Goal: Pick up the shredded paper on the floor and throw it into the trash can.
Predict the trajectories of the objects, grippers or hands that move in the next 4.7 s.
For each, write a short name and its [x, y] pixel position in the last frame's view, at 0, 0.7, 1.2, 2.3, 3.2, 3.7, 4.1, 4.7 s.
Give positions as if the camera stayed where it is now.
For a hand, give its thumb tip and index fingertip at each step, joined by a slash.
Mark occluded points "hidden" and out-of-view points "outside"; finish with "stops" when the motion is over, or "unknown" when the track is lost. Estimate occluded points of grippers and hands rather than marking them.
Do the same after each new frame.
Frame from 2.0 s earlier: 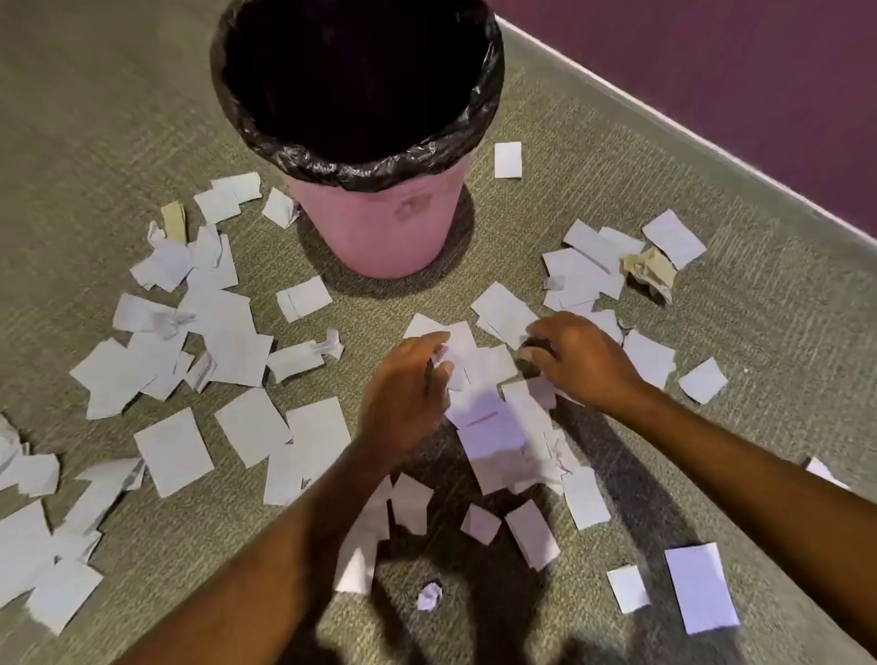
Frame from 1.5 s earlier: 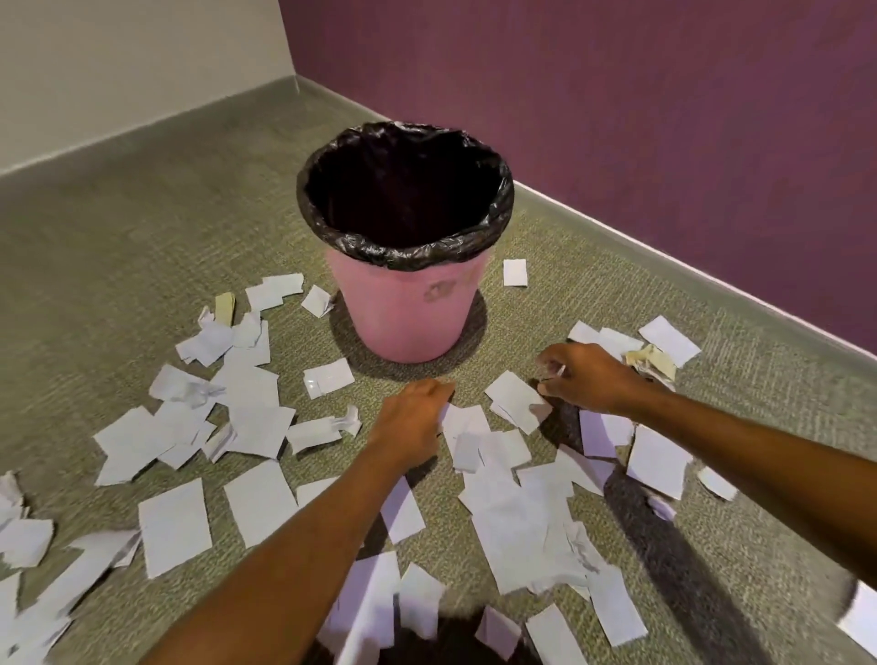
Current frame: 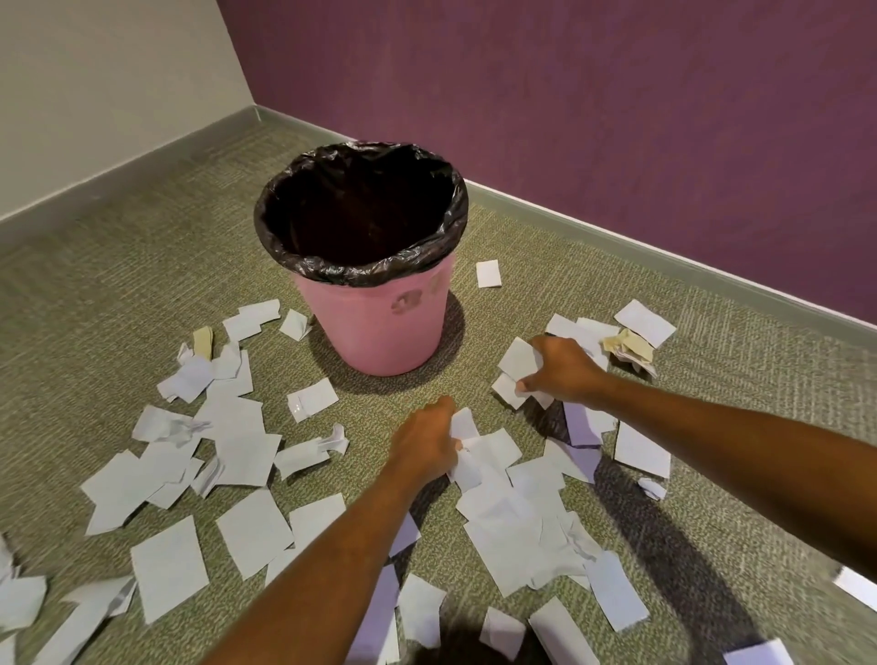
white paper scraps: [463, 425] [383, 153] [354, 247] hidden hidden hidden hidden hidden
overlapping white paper pieces: [519, 370] [501, 157] [412, 214] hidden hidden hidden hidden hidden
bunch of white paper pieces: [486, 491] [486, 491] [486, 491] [490, 466] [485, 480] [487, 351] [460, 224] hidden
left hand: [455, 438]/[447, 421] [386, 157]/[377, 147] [348, 181]/[330, 198] [470, 490]/[475, 443] [456, 464]/[461, 450] [440, 349]/[456, 335] [410, 240]/[429, 230] [358, 194]/[362, 212]
right hand: [518, 392]/[538, 370] [490, 167]/[496, 162] [405, 187]/[415, 196] [515, 443]/[510, 431] [492, 516]/[495, 493] [494, 339]/[493, 333] [464, 210]/[461, 208] [440, 200]/[437, 195]

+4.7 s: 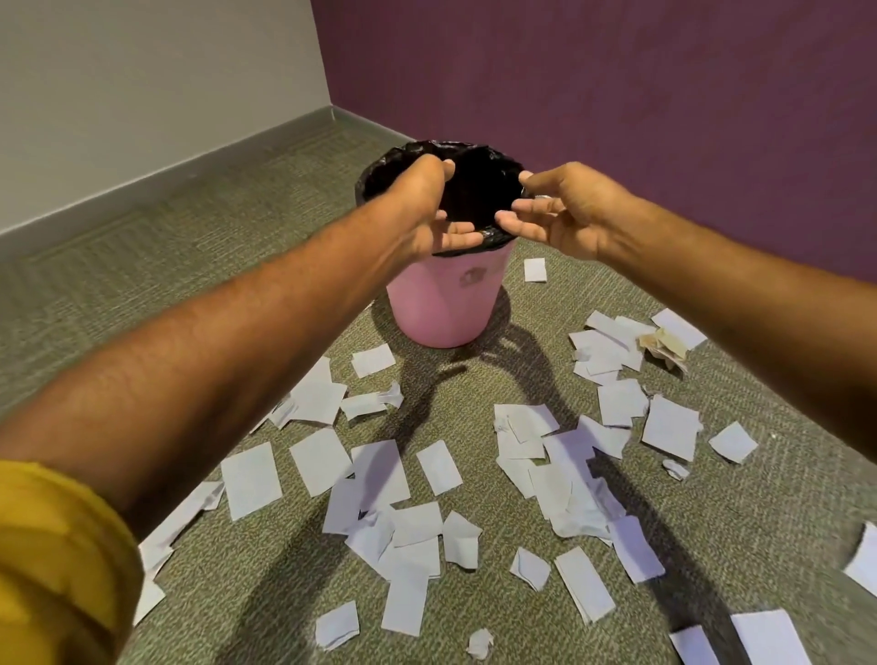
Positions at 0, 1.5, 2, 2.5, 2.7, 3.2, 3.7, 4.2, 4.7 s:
white paper slips: [525, 426] [525, 426] [540, 414] [541, 415] [540, 414] [540, 413] [535, 412] [537, 415] [552, 358]
white paper scrap: [567, 448] [567, 448] [569, 446] [587, 443] [586, 441] [588, 443] [592, 440] [581, 426] [587, 353]
left hand: [456, 180]/[451, 197] [524, 435]/[518, 397] [523, 437]/[512, 400] [525, 438]/[507, 397] [525, 437]/[507, 400] [521, 437]/[508, 410] [524, 436]/[506, 419] [516, 430]/[509, 419] [538, 377]/[533, 365]
right hand: [519, 191]/[515, 188] [557, 454]/[572, 427] [563, 462]/[573, 426] [594, 444]/[584, 412] [599, 451]/[586, 415] [606, 445]/[596, 428] [605, 449]/[598, 428] [597, 433]/[592, 421] [582, 355]/[591, 354]

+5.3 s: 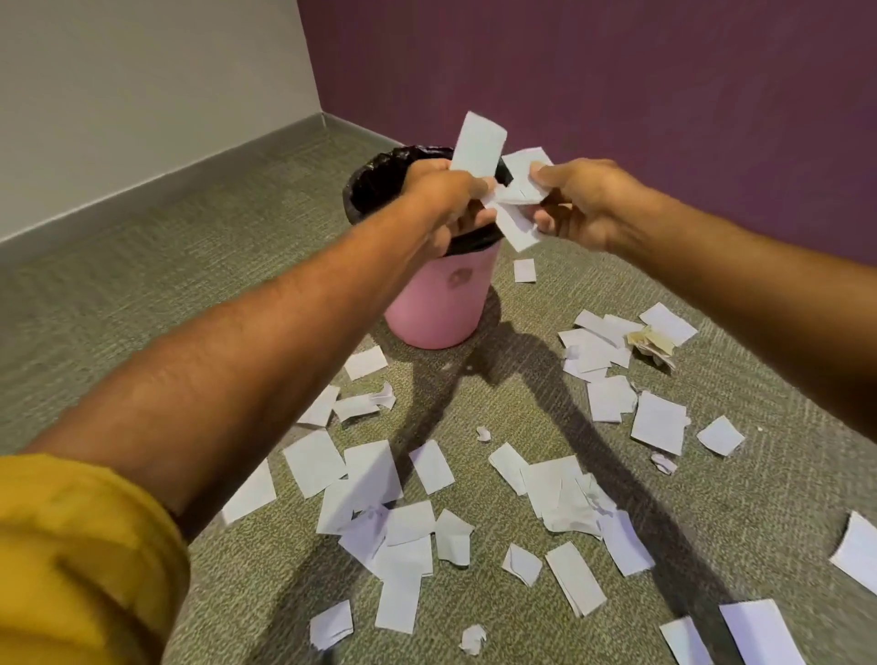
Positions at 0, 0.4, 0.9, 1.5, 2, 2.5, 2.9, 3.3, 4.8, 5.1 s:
white paper slips: [481, 158] [410, 172] hidden hidden hidden hidden hidden hidden hidden hidden
white paper scrap: [525, 177] [463, 196] hidden hidden hidden hidden hidden hidden hidden hidden
bunch of creased white paper: [566, 494] [566, 494] [566, 494] [566, 494] [566, 494] [550, 490] [545, 489] [544, 487] [470, 161] [437, 213]
tiny crumpled paper scrap: [484, 435] [484, 435] [484, 435] [484, 435] [493, 430] [517, 460] [516, 462] hidden [465, 361] [465, 361]
left hand: [488, 199]/[480, 185] [415, 194]/[405, 182] [454, 222]/[454, 214] [489, 415]/[499, 395] [476, 429]/[495, 431] [510, 461]/[522, 457] [513, 464]/[527, 445] [507, 461]/[517, 450] [426, 141]/[455, 159] [415, 153]/[430, 182]
right hand: [529, 177]/[526, 190] [486, 184]/[480, 180] [526, 222]/[521, 220] [567, 408]/[567, 396] [590, 497]/[577, 463] [573, 549]/[561, 464] [576, 514]/[561, 482] [573, 496]/[561, 482] [473, 150]/[470, 165] [455, 152]/[472, 178]

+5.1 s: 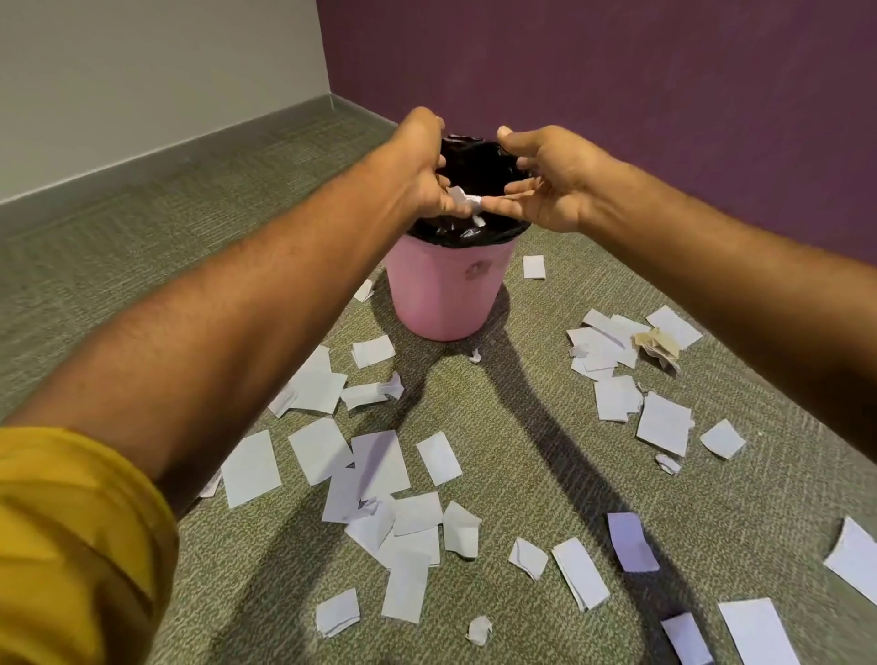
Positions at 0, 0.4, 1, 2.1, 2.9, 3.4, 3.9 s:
rectangular white paper slip: [632, 542] [632, 542] [632, 542] [635, 563] [677, 647] [616, 585] [590, 584]
small white paper square: [687, 639] [687, 639] [687, 639] [687, 639] outside [615, 591] [591, 592]
folded white paper rectangle: [580, 573] [580, 573] [580, 573] [580, 573] [580, 573] [580, 573] [588, 595]
left hand: [448, 142]/[459, 173] [502, 195]/[522, 206] [558, 538]/[559, 524] [529, 553]/[548, 553] [505, 596]/[511, 602] [488, 626]/[509, 589] [491, 610]/[488, 601]
right hand: [490, 143]/[502, 171] [545, 208]/[539, 212] [633, 445]/[627, 436] [652, 572]/[628, 550] [699, 644]/[672, 625] [622, 600]/[608, 562] [594, 581]/[579, 561]

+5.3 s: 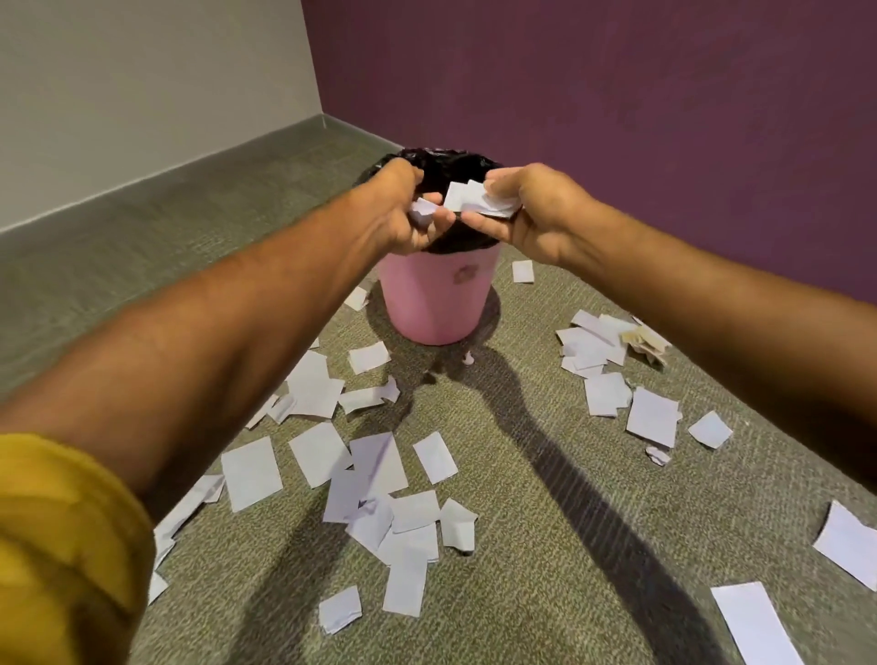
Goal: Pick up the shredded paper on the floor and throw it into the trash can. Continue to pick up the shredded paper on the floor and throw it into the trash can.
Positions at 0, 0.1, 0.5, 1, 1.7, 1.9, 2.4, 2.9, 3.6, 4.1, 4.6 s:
rectangular white paper slip: [482, 197] [473, 196] [449, 219] hidden hidden hidden hidden hidden hidden hidden hidden
small white paper square: [486, 202] [477, 199] [449, 221] hidden hidden hidden hidden hidden hidden hidden hidden
folded white paper rectangle: [477, 200] [467, 198] [445, 224] hidden hidden hidden hidden hidden hidden hidden hidden
tiny crumpled paper scrap: [467, 358] [467, 358] [467, 358] [467, 358] [467, 358] [457, 360] [435, 371] [390, 390] [392, 391] [397, 385] [384, 364]
large white paper piece: [252, 473] [252, 473] [252, 473] [252, 473] [252, 473] [256, 469] [254, 464] [264, 419] [291, 408] [295, 401] [249, 381]
left hand: [418, 184]/[436, 205] [414, 175]/[432, 198] [408, 152]/[412, 187] [395, 184]/[408, 195] [256, 453]/[239, 436] [264, 490]/[247, 443] [257, 485]/[248, 437] [266, 426]/[263, 410] [288, 419]/[280, 385] [276, 415]/[274, 402] [251, 382]/[245, 368]
right hand: [491, 199]/[485, 184] [478, 191]/[476, 171] [458, 179]/[466, 176] [457, 210]/[444, 203] [457, 361]/[455, 339] [449, 374]/[447, 352] [443, 383]/[421, 372] [397, 398]/[372, 377] [395, 399]/[380, 395] [392, 397]/[385, 391] [375, 373]/[372, 364]

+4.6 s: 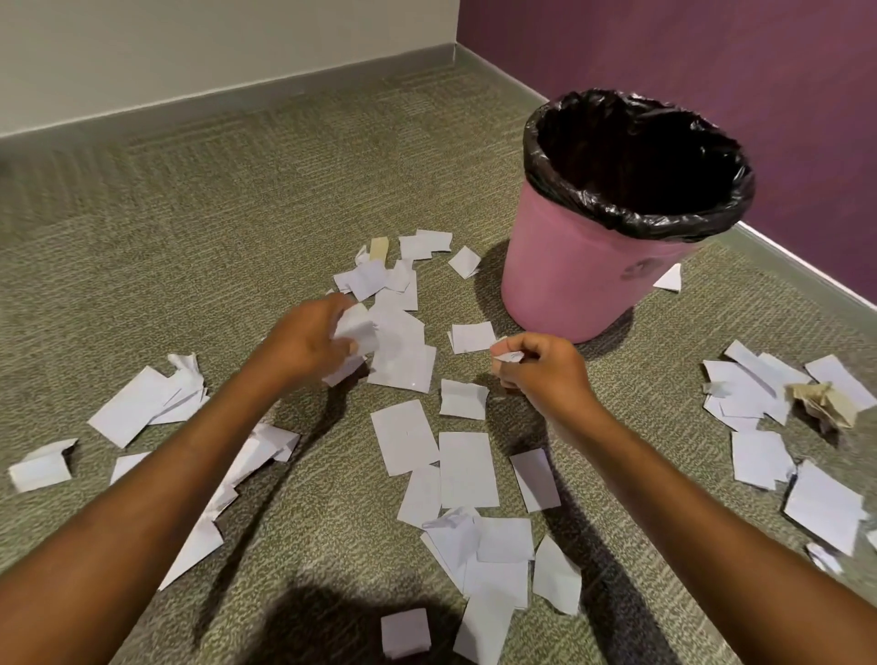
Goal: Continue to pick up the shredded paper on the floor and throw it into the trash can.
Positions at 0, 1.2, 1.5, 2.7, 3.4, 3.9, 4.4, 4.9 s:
tiny crumpled paper scrap: [508, 357] [680, 158] hidden hidden hidden hidden hidden hidden
large white paper piece: [352, 339] [641, 137] hidden hidden hidden hidden hidden hidden
creased white paper strip: [463, 399] [463, 399] [463, 399] [466, 396] [467, 375] [463, 369] [476, 378] [501, 411]
white paper square: [404, 366] [404, 366] [404, 366] [418, 368] [403, 405] [414, 426] [416, 435] [414, 439]
folded white paper slip: [473, 337] [473, 337] [473, 337] [473, 337] [473, 337] [461, 344] [476, 374] [499, 406]
left hand: [355, 341]/[351, 323] [648, 16]/[613, 125] [625, 58]/[583, 144] [413, 385]/[412, 342] [418, 407]/[419, 388] [407, 458]/[423, 393] [407, 456]/[427, 394] [406, 458]/[409, 407]
right hand: [497, 365]/[496, 354] [667, 146]/[666, 141] [686, 145]/[683, 139] [476, 390]/[484, 370] [475, 377]/[484, 371] [467, 383]/[472, 362] [474, 392]/[487, 380] [494, 427]/[502, 394]

